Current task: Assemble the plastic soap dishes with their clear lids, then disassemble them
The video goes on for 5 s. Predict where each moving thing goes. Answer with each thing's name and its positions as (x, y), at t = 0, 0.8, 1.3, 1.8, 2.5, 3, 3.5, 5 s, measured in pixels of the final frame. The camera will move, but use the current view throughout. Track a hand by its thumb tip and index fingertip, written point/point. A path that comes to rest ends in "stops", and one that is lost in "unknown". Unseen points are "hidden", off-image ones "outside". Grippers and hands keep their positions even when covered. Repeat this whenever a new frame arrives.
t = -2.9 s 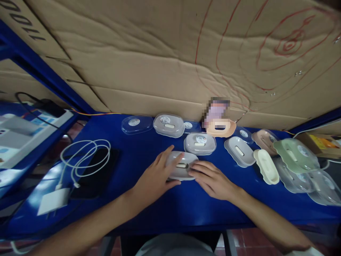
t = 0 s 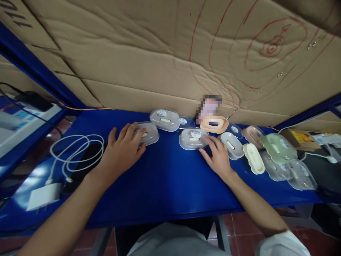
gray slotted soap tray: (145, 134) (126, 129) stops
clear lid with sticker: (144, 132) (125, 126) stops
gray soap dish with clear lid: (193, 139) (166, 141) (158, 138) stops
gray slotted soap tray: (232, 145) (218, 142) (204, 146) (221, 142) stops
cream soap dish base: hidden hidden (192, 175) (182, 170) (181, 169) (182, 169) (174, 167) (184, 182)
peach slotted soap tray: (214, 124) (214, 124) (214, 124) (214, 124) (211, 126) (210, 149) (187, 165) (184, 169)
left hand: (144, 142)/(147, 131) (163, 152)/(159, 145) (182, 195)/(186, 185) (177, 184)/(176, 178) (177, 183)/(176, 177) (176, 183)/(174, 180) (175, 187)/(167, 190) (176, 182)/(176, 179)
right hand: (202, 150)/(203, 138) (213, 146)/(214, 137) (199, 156)/(195, 148) (234, 141)/(241, 129) (220, 130)/(225, 122) (217, 157)/(216, 150) (195, 170)/(200, 167) (185, 144)/(186, 130)

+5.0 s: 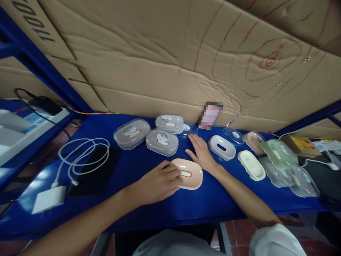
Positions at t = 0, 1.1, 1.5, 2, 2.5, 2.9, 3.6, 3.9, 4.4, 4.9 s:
gray slotted soap tray: (222, 148) (222, 148) (222, 148) (222, 148) (222, 148) (222, 148) (222, 148) (222, 146) (206, 150) (204, 152)
cream soap dish base: (186, 187) (186, 178) hidden hidden hidden hidden hidden hidden hidden hidden
peach slotted soap tray: (186, 174) (185, 166) (185, 161) (189, 153) (188, 155) (185, 159) (185, 163) (145, 124) (140, 126) (140, 126)
clear lid with sticker: (188, 130) (195, 144) (184, 158) (188, 151) (188, 152) (184, 156) (184, 160) (144, 120) (140, 122) (139, 121)
cream soap dish base: (251, 165) (251, 165) (251, 165) (251, 165) (251, 165) (251, 165) (251, 165) (251, 165) (251, 165) (229, 151)
left hand: (179, 187)/(178, 183) (177, 176)/(185, 163) (176, 172)/(183, 154) (175, 170)/(184, 157) (175, 168)/(183, 155) (174, 167)/(179, 155) (175, 174)/(182, 155) (148, 138)/(140, 118) (157, 146)/(156, 128) (177, 174)/(187, 161)
right hand: (187, 149)/(188, 135) (201, 158)/(200, 146) (191, 175)/(184, 161) (195, 169)/(192, 152) (196, 167)/(193, 152) (192, 177)/(187, 158) (195, 179)/(197, 162) (214, 150)/(216, 137) (214, 149)/(211, 144) (222, 150)/(221, 147)

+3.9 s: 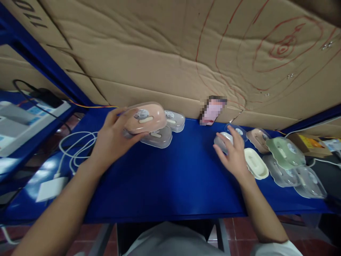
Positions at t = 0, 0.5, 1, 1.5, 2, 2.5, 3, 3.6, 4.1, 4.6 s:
gray slotted soap tray: (224, 143) (207, 146) (205, 148) (182, 151) (186, 139) (193, 149) (192, 146) (192, 151) (191, 153) (190, 157)
cream soap dish base: (256, 164) (256, 164) (231, 148) (213, 150) (208, 164) (203, 165) (196, 162) (195, 162) (192, 163) (191, 166)
clear lid with sticker: (237, 132) (237, 132) (237, 132) (237, 132) (237, 132) (237, 132) (237, 132) (237, 132) (235, 133) (203, 148)
left hand: (147, 133)/(139, 112) (156, 142)/(154, 123) (176, 170)/(187, 158) (172, 165)/(184, 160) (189, 157)/(192, 151) (189, 165)/(197, 158) (183, 163)/(192, 154) (183, 163)/(189, 159) (180, 169)/(187, 161) (179, 165)/(184, 150)
right hand: (215, 146)/(218, 134) (215, 146)/(212, 140) (224, 146)/(223, 143) (206, 159)/(204, 145) (204, 162)/(213, 134) (205, 167)/(202, 148) (205, 160)/(202, 145) (202, 164)/(196, 152) (225, 140)/(233, 132) (205, 163)/(203, 146)

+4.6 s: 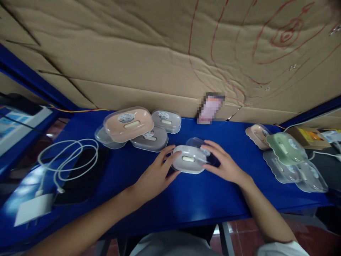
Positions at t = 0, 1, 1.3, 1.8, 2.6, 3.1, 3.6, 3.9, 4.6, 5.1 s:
gray slotted soap tray: (189, 159) (184, 166) (183, 163) (185, 163) (186, 164) (186, 162) (184, 151) (187, 144) stops
cream soap dish base: (189, 171) hidden hidden hidden (188, 179) (188, 179) (188, 179) (185, 172) stops
clear lid with sticker: (201, 150) (185, 161) (185, 160) (187, 161) (183, 141) stops
green slotted soap tray: (287, 149) (287, 149) (287, 149) (283, 142) (215, 155) (214, 150) (216, 133) stops
clear lid with sticker: (291, 145) (291, 145) (291, 145) (287, 139) (222, 139) (228, 141) stops
peach slotted soap tray: (258, 136) (258, 136) (258, 136) (258, 136) (258, 136) (258, 136) (258, 135) (248, 137) (239, 136) (234, 131)
clear lid with sticker: (262, 133) (262, 133) (262, 133) (262, 133) (262, 133) (262, 133) (260, 132) (251, 133) (242, 132) (242, 125)
left hand: (177, 169)/(181, 153) (179, 178)/(183, 152) (179, 174)/(182, 150) (177, 174)/(182, 151) (181, 169)/(185, 163) (186, 175)/(188, 169) (180, 175)/(184, 173) (183, 178)/(189, 168) stops
right hand: (205, 166)/(202, 147) (190, 181)/(182, 165) (190, 178)/(183, 162) (273, 145)/(294, 134) (219, 154)/(217, 146) (213, 158)/(210, 150) (247, 138)/(257, 128) (246, 138)/(253, 130) (235, 143)/(235, 136) (243, 139)/(237, 134)

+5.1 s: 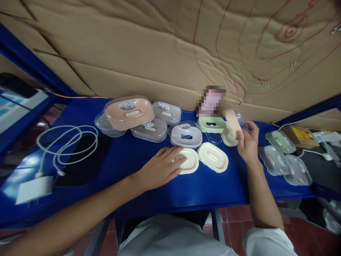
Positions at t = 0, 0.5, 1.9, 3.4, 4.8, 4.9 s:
peach slotted soap tray: (233, 124) (217, 143) stops
clear lid with sticker: (240, 119) (189, 116) stops
gray slotted soap tray: (274, 161) (274, 161) (178, 146) (207, 116) stops
clear lid with sticker: (279, 159) (279, 159) (202, 126) hidden hidden hidden
cream soap dish base: hidden hidden (173, 163) (186, 135) (242, 133) (242, 133)
gray slotted soap tray: (297, 171) (297, 171) (297, 171) (297, 171) (278, 162) (273, 160)
clear lid with sticker: (301, 168) (301, 168) (301, 168) (301, 168) (282, 160) (279, 160)
left hand: (180, 168)/(186, 160) (180, 165)/(185, 158) (180, 161)/(166, 128) (177, 156)/(166, 126) (180, 173)/(189, 170) (181, 175)/(193, 167)
right hand: (240, 133)/(235, 129) (250, 138)/(251, 128) (205, 139)/(207, 122) (199, 151)/(194, 144) (270, 164)/(284, 161) (267, 162)/(284, 159)

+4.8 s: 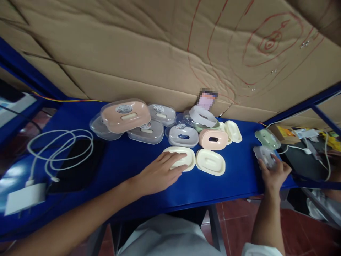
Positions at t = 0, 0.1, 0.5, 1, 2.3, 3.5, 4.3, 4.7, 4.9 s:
gray slotted soap tray: (265, 157) (261, 155) (178, 163) (174, 154) (225, 122) hidden hidden hidden hidden
clear lid with sticker: (269, 155) (266, 155) (183, 157) (230, 128) hidden hidden hidden hidden hidden
cream soap dish base: hidden hidden hidden (176, 168) (175, 155) (227, 123) stops
green soap dish with clear lid: (267, 139) (267, 139) (267, 139) (267, 139) (267, 139) (271, 141) (252, 142) (181, 150) (185, 152)
left hand: (178, 172)/(186, 169) (179, 174)/(189, 166) (181, 189)/(173, 140) (179, 169)/(166, 136) (178, 167)/(169, 139) (172, 156)/(171, 143) (182, 186)/(178, 143) (180, 171)/(165, 133) (182, 172)/(168, 134)
right hand: (259, 159)/(271, 156) (256, 158)/(270, 154) (187, 187)/(187, 161) (230, 126)/(234, 122) (225, 133)/(224, 122) (256, 126)/(265, 122) (244, 158)/(260, 143) (190, 172)/(190, 145) (195, 173)/(197, 145)

